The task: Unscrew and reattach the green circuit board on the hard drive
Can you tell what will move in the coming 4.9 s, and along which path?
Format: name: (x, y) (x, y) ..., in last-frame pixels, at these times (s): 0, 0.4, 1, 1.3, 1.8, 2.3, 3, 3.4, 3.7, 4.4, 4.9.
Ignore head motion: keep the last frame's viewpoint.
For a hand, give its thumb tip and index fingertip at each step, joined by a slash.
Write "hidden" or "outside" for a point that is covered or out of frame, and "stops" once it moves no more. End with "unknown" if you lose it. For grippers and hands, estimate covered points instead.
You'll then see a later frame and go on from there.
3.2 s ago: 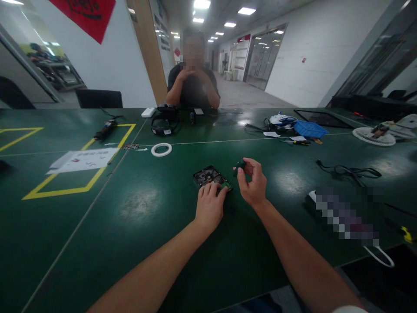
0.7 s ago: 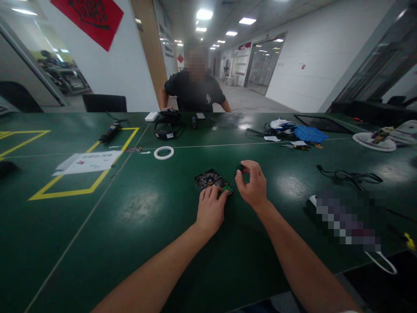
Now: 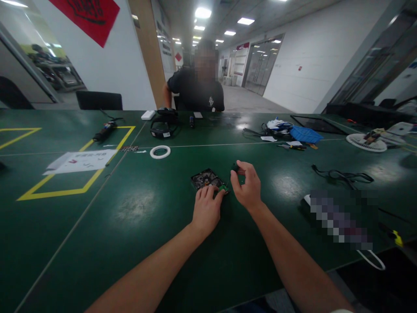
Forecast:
hard drive with green circuit board: (210, 184) (210, 185) (210, 185) (210, 184) (211, 187) (212, 189) (216, 195) (220, 205) (221, 205) (224, 203) (226, 208)
dark-handled screwdriver: (235, 169) (239, 171) (239, 171) (240, 169) (262, 174) (245, 179) (246, 180) (243, 182) (240, 185) (246, 173) (249, 171)
left hand: (218, 200)/(226, 190) (219, 200)/(226, 190) (219, 199)/(226, 190) (219, 200)/(226, 190) (201, 188)/(199, 177) (209, 196)/(199, 179) (213, 204)/(206, 178) (211, 193)/(212, 191) (226, 209)/(228, 190) (232, 226)/(234, 196) (231, 236)/(235, 199)
right hand: (234, 172)/(239, 162) (237, 172)/(240, 163) (236, 172)/(241, 163) (236, 171)/(243, 162) (251, 165)/(255, 164) (243, 180)/(243, 179) (244, 183)/(242, 181) (237, 189)/(237, 187) (236, 193)/(235, 191) (242, 178)/(241, 174) (246, 170)/(248, 160)

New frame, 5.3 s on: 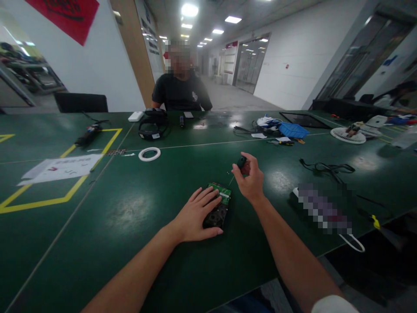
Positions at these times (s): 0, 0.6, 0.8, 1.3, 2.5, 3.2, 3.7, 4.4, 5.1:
dark-handled screwdriver: (239, 165) (231, 170) stops
right hand: (235, 167)/(242, 153) (228, 172)/(232, 159) (226, 172)/(230, 159) (229, 170)/(232, 160) (230, 169)/(233, 162) (227, 171)/(232, 163) (229, 170)/(234, 163) stops

